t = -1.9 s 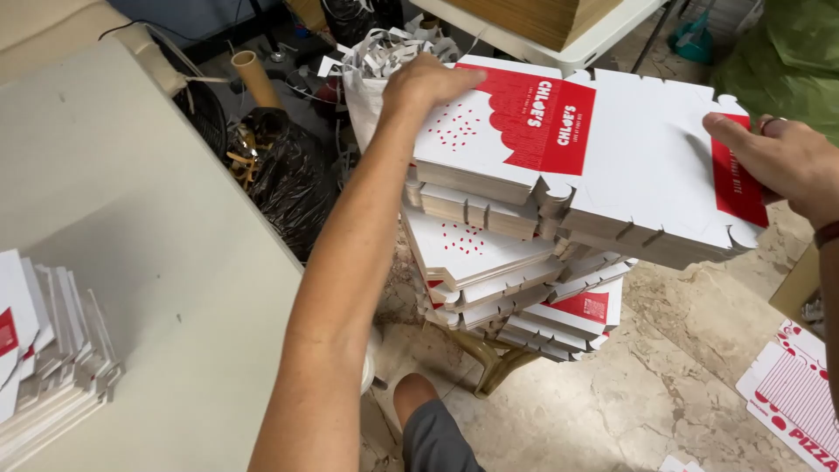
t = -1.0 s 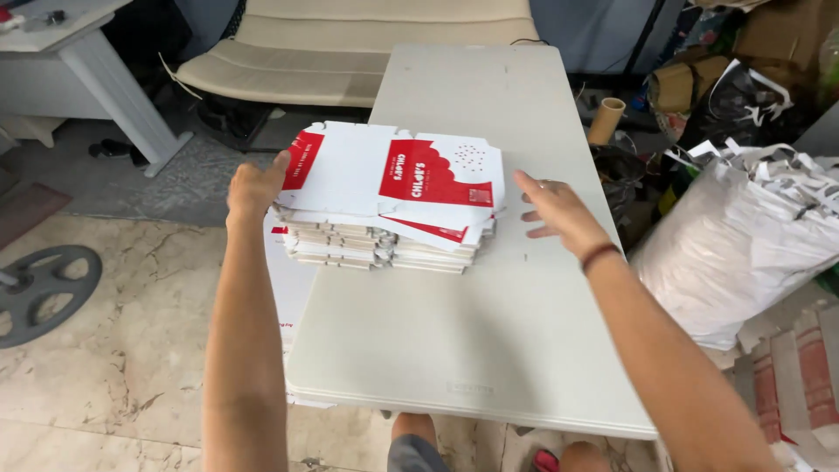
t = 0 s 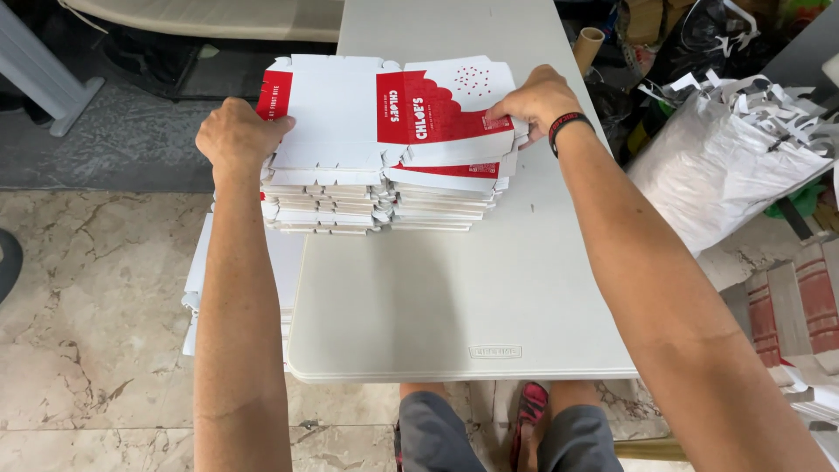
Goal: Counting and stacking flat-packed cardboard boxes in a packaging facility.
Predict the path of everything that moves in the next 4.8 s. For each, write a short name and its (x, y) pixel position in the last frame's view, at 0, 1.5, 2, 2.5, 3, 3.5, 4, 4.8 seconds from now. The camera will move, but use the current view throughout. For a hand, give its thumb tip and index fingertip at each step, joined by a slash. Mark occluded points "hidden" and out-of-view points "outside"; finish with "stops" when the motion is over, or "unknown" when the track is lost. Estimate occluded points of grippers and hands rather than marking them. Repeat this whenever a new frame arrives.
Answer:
bundle of red-and-white flat boxes: (384, 115) (379, 114) (407, 124) (463, 266) (462, 268) (474, 271) (467, 254) outside
left hand: (291, 125)/(259, 134) (290, 122)/(254, 140) (294, 112)/(199, 72) (366, 321)/(352, 284) (399, 320)/(363, 266) (434, 328)/(374, 260) (436, 319)/(406, 335) outside/(411, 465)
right hand: (484, 123)/(508, 107) (490, 90)/(515, 96) (552, 155)/(552, 128) (666, 291)/(661, 234) (672, 282)/(699, 213) (681, 278)/(696, 226) (650, 266)/(685, 233) (586, 466)/(602, 435)

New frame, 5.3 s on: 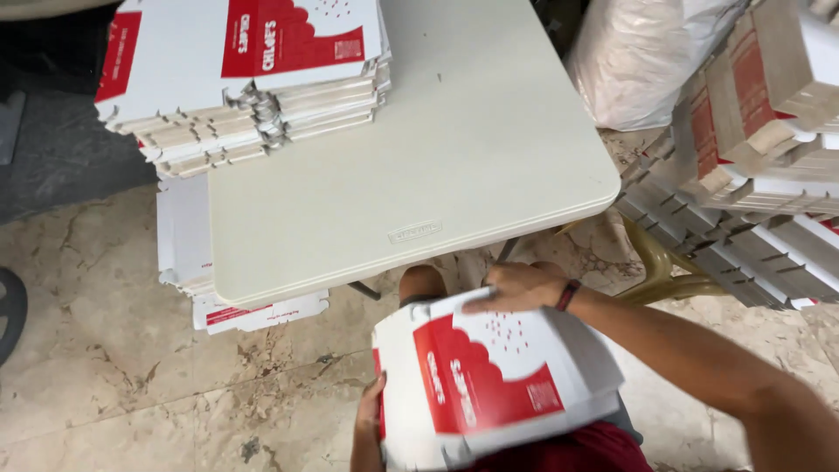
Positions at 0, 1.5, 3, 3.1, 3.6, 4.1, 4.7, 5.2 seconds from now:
bundle of red-and-white flat boxes: (478, 380) (530, 411) (551, 408) (552, 407) (549, 405) (548, 405) (544, 401) (544, 398)
left hand: (386, 371)/(395, 360) (419, 337)/(438, 366) (433, 364)/(443, 389) (436, 365)/(444, 390) (434, 365)/(445, 388) (438, 392)/(444, 387) (436, 385)/(444, 387) (435, 381)/(442, 383)
right hand: (463, 311)/(509, 308) (633, 381)/(599, 374) (604, 369)/(588, 319) (609, 357)/(583, 348) (613, 402)/(578, 358) (628, 412)/(579, 365) (597, 367)/(587, 357) (606, 406)/(582, 348)

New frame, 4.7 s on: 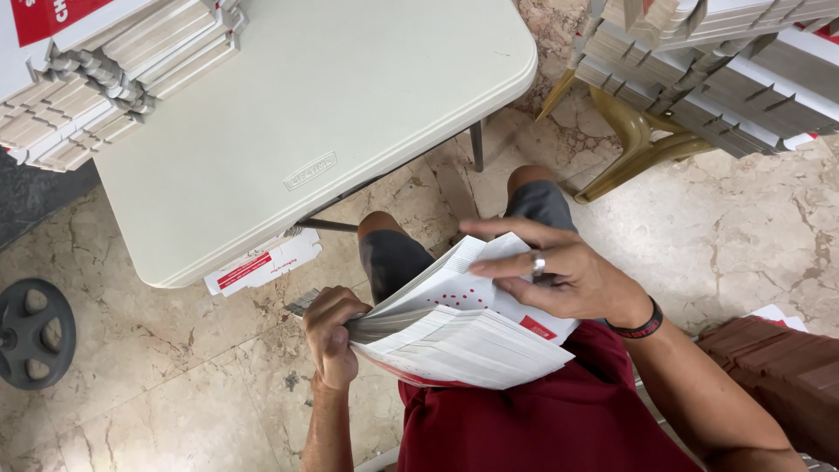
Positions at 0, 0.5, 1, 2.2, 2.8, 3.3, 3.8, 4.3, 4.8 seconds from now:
bundle of red-and-white flat boxes: (452, 321) (452, 318) (449, 316) (441, 321) (439, 321) (433, 321) (427, 319) stops
right hand: (501, 278)/(476, 273) (506, 318)/(474, 263) (502, 279)/(465, 275) (489, 326)/(461, 281) (489, 282)/(444, 287) (480, 330)/(452, 286) (472, 304)/(443, 289) (463, 300)/(442, 267) (463, 336)/(440, 294)

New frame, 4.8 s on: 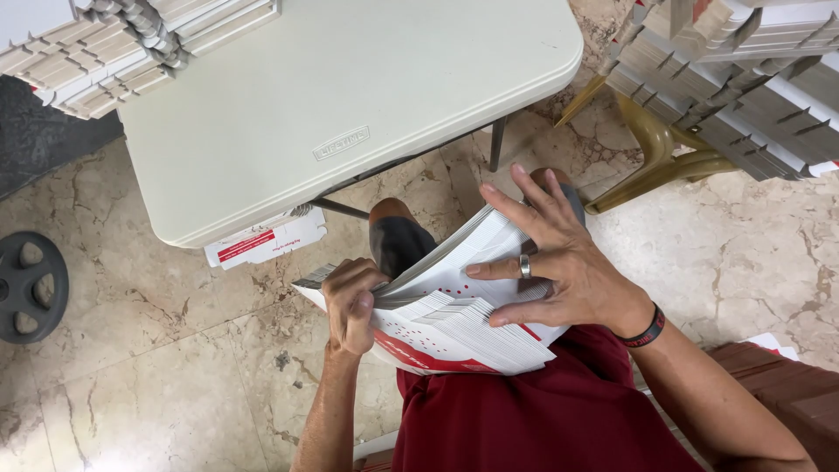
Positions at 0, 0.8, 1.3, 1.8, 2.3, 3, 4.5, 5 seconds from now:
bundle of red-and-white flat boxes: (448, 304) (446, 303) (444, 303) (445, 303) (443, 304) (443, 304) (440, 309) (399, 257)
left hand: (367, 294)/(390, 292) (368, 293)/(393, 292) (368, 293)/(392, 291) (370, 294)/(391, 292) (370, 291)/(393, 291) (374, 291)/(393, 293) (389, 281)/(389, 296) (339, 215)/(314, 241)
right hand: (487, 322)/(471, 276) (481, 318)/(466, 280) (486, 282)/(451, 280) (473, 319)/(455, 286) (471, 290)/(446, 286) (464, 303)/(474, 293) (474, 315)/(453, 279) (526, 268)/(575, 203)

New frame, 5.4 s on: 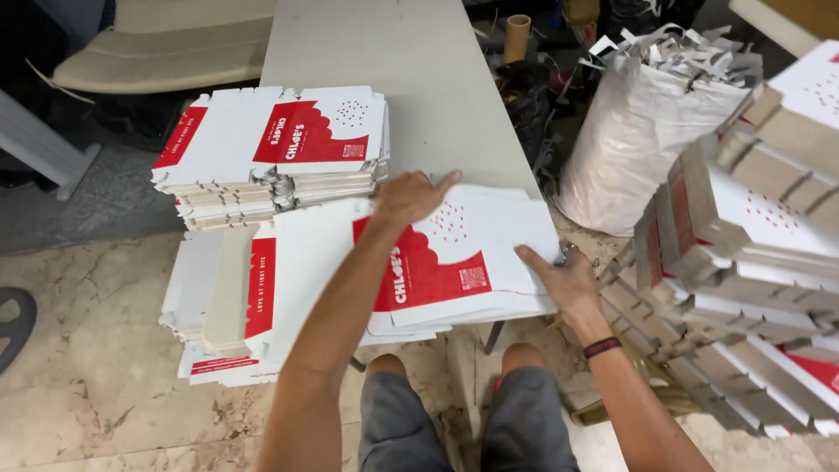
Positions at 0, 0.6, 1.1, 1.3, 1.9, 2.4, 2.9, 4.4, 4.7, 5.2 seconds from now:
bundle of red-and-white flat boxes: (269, 134) (269, 134) (271, 138) (274, 136) (267, 126) (270, 130) (268, 122) (379, 231) (479, 343) outside
left hand: (461, 173)/(431, 209) (190, 107)/(153, 123) (222, 152)/(188, 157) (228, 150)/(194, 158) (199, 134)/(178, 154) (211, 154)/(182, 164) (214, 151)/(179, 156) (297, 263)/(259, 304) (352, 374)/(311, 427) (422, 405)/(439, 412)
right hand: (512, 246)/(549, 251) (433, 184)/(449, 184) (357, 130)/(381, 121) (359, 121)/(380, 107) (339, 103)/(353, 104) (338, 101)/(377, 96) (332, 69)/(332, 83) (539, 190)/(553, 178) (684, 256)/(736, 265) (669, 440)/(653, 465)

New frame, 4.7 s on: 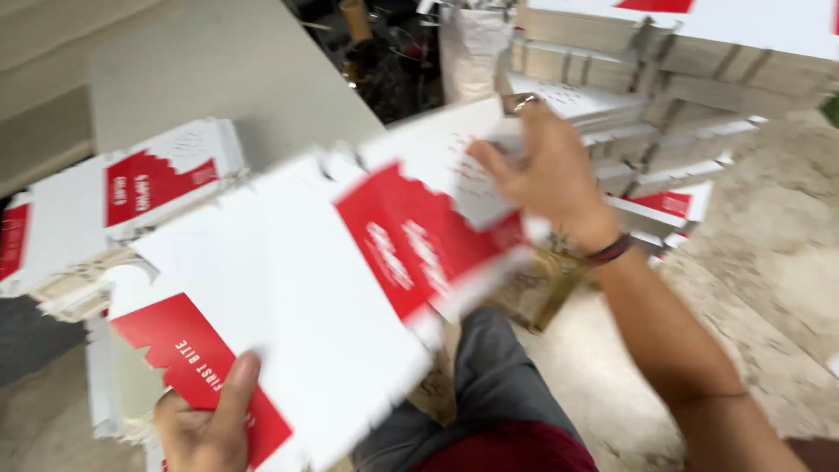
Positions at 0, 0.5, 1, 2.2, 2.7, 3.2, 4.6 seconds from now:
bundle of red-and-white flat boxes: (334, 282) (494, 388) (438, 419) (442, 397) (444, 407) (445, 397) (442, 400)
left hand: (252, 362)/(230, 420) (373, 371)/(394, 371) (351, 467)/(355, 449) (343, 350)/(365, 387) (343, 363)/(361, 400) (342, 368)/(359, 408) (344, 368)/(361, 407)
right hand: (476, 146)/(516, 137) (549, 296)/(548, 321) (426, 361)/(454, 341) (489, 373)/(471, 356) (479, 375)/(493, 388) (485, 351)/(463, 313) (471, 365)/(448, 333)

